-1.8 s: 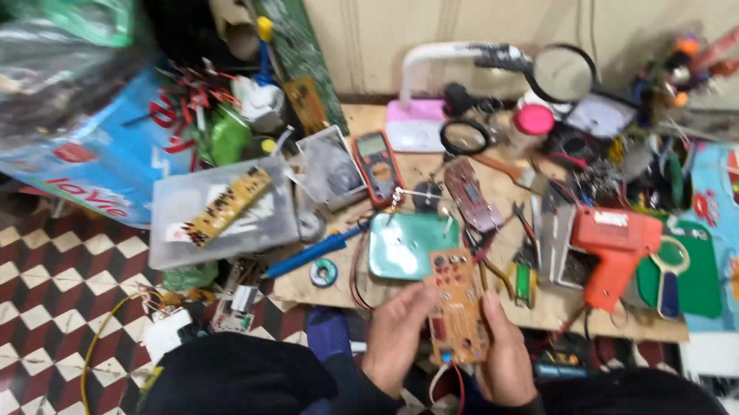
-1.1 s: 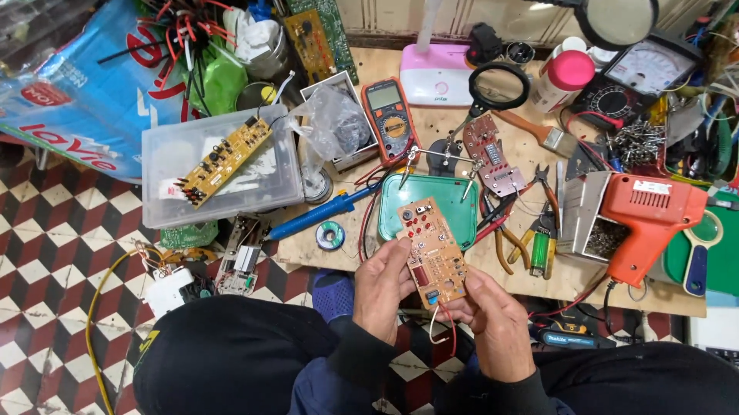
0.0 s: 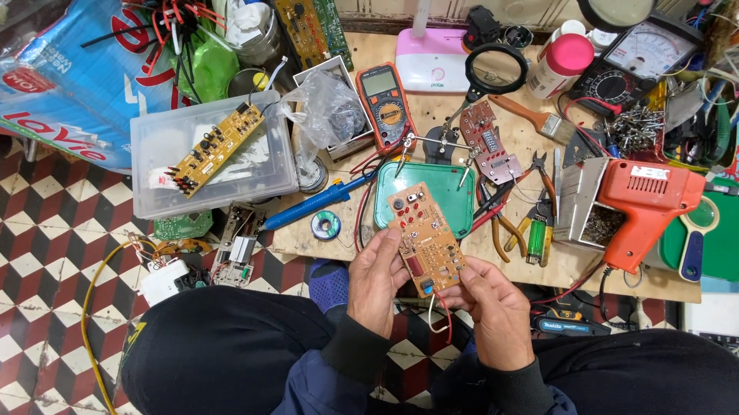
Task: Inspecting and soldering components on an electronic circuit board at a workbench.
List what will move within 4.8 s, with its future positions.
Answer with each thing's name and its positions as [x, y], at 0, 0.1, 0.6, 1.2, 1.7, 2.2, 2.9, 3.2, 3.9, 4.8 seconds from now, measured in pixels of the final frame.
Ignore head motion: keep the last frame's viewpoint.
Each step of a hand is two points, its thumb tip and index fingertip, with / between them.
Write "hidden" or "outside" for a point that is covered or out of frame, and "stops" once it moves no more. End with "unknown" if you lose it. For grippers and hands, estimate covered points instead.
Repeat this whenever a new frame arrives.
brown and green circuit board with wires: [426, 240] [426, 240] [425, 244] [425, 243] [423, 243] [427, 245] [448, 235] [449, 236] [451, 236] [444, 238]
left hand: [394, 232]/[404, 225] [395, 233]/[405, 228] [395, 236]/[404, 233] [394, 235]/[402, 232] [391, 237]/[396, 227] [394, 235]/[399, 225] [433, 273]/[443, 266] [433, 273]/[444, 268] [434, 272]/[449, 255] [432, 277]/[447, 260]
right hand: [467, 271]/[455, 263] [466, 272]/[456, 264] [467, 273]/[458, 269] [467, 273]/[457, 266] [463, 273]/[442, 265] [461, 279]/[417, 268] [440, 291]/[467, 257] [439, 291]/[472, 255] [439, 290]/[482, 255] [439, 287]/[480, 258]

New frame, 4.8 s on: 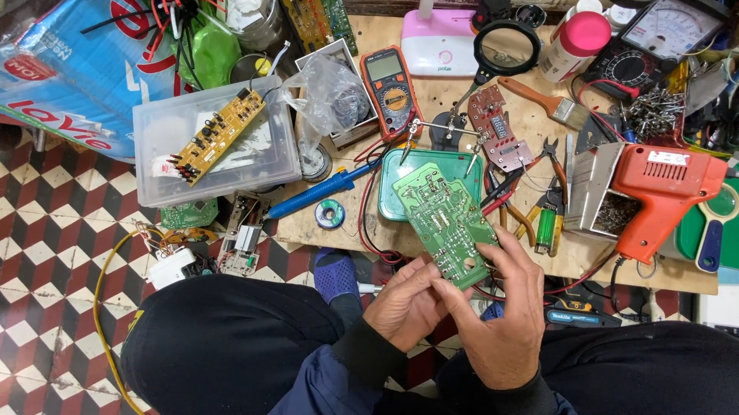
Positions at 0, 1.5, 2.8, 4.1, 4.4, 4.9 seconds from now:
brown and green circuit board with wires: [446, 225] [444, 229] [439, 231] [439, 232] [444, 226] [473, 232]
left hand: [433, 265]/[450, 248] [433, 267]/[454, 246] [436, 270]/[455, 247] [434, 270]/[452, 248] [435, 270]/[442, 262] [434, 276]/[447, 269]
right hand: [439, 274]/[482, 245] [445, 284]/[478, 248] [445, 287]/[475, 250] [443, 286]/[472, 249] [441, 287]/[474, 241] [441, 294]/[437, 241]

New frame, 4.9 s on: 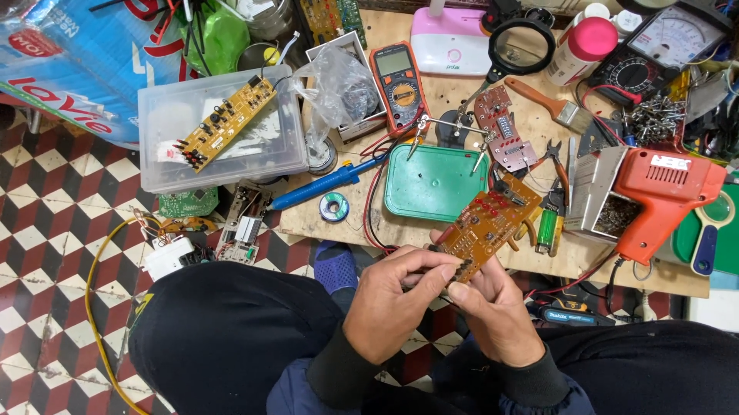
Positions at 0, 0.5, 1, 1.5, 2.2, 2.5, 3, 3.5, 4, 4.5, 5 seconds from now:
brown and green circuit board with wires: [487, 226] [466, 250] [452, 295] [458, 270] [474, 269] [464, 267] [429, 255] [429, 252] [425, 251] [434, 254] [442, 255]
orange soldering gun: [666, 189] [666, 189] [666, 189] [666, 189] [666, 189] [666, 189] [674, 183] [697, 184] [732, 289] [703, 264] [700, 263]
left hand: [449, 268]/[461, 261] [460, 299]/[466, 292] [475, 338]/[481, 329] [482, 314]/[485, 288] [494, 311]/[497, 273] [486, 311]/[491, 279] [445, 296]/[439, 262] [448, 292]/[439, 256] [448, 293]/[441, 257] [454, 293]/[449, 259] [464, 296]/[461, 260]
right hand: [454, 286]/[449, 234] [471, 327]/[480, 238] [497, 364]/[487, 277] [499, 332]/[493, 251] [512, 333]/[507, 249] [673, 254]/[676, 247] [644, 214]/[690, 226] [665, 224]/[698, 217] [671, 279]/[665, 285] [647, 263]/[643, 273] [645, 265]/[645, 265]

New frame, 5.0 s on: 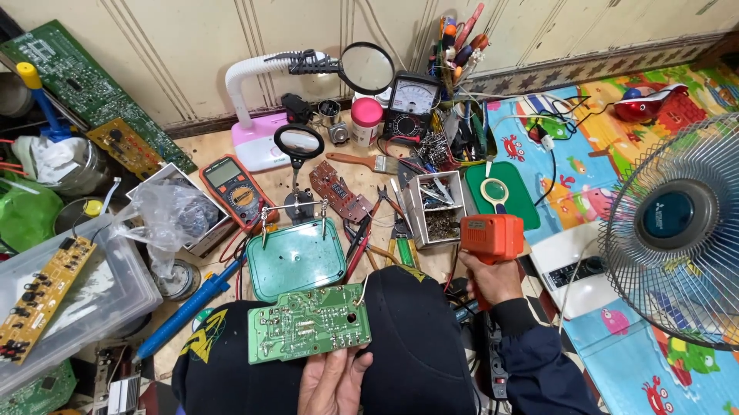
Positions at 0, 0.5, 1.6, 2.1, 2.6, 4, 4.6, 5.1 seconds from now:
orange soldering gun: [491, 237] [527, 269] hidden hidden [479, 390] [476, 388] stops
right hand: [462, 255]/[465, 254] [483, 270]/[487, 266] unknown

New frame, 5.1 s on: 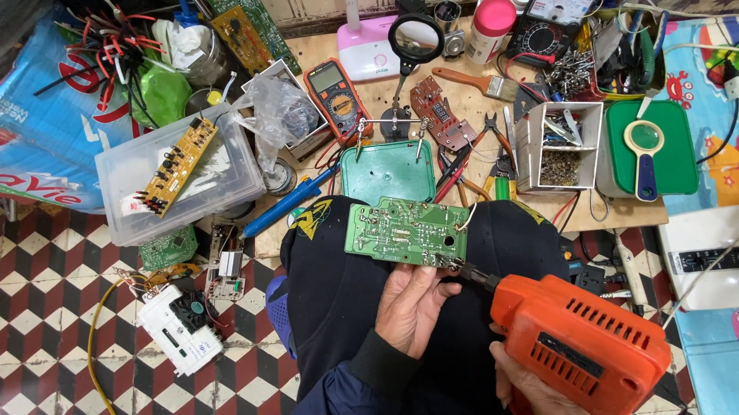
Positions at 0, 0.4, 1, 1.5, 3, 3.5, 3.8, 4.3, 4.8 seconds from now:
brown and green circuit board with wires: [406, 232] [406, 232] [407, 232] [406, 232] [392, 239] stops
orange soldering gun: [575, 338] [575, 337] [578, 338] [576, 336] [670, 301] [642, 329] [640, 217] [622, 184] [622, 182]
left hand: [431, 265]/[435, 243] [431, 266]/[434, 243] [432, 265]/[433, 244] [431, 265]/[433, 244] [419, 272]/[416, 244] [416, 273]/[413, 247] [415, 273]/[413, 247] [414, 275]/[413, 250] [418, 273]/[421, 252]
right hand: [492, 342]/[493, 322] [494, 344]/[492, 325] [494, 344]/[493, 328] [497, 341]/[492, 327] [610, 296]/[684, 265] [641, 293]/[683, 260] [583, 221]/[600, 209] [578, 197]/[582, 204] [576, 194]/[581, 200]

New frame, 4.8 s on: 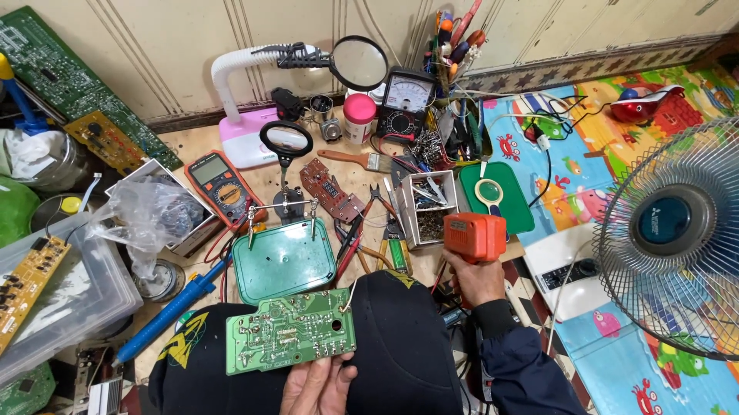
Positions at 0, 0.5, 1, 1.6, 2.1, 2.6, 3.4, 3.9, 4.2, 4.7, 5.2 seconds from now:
orange soldering gun: [475, 237] [476, 238] [485, 246] [536, 290] [539, 346] [538, 336] [485, 244] [482, 241] [484, 240] stops
right hand: [445, 253]/[451, 257] [445, 252]/[449, 259] [450, 256]/[454, 258] [481, 287]/[486, 279] [500, 380]/[506, 369] [484, 323]/[498, 295] [450, 255]/[454, 264] stops

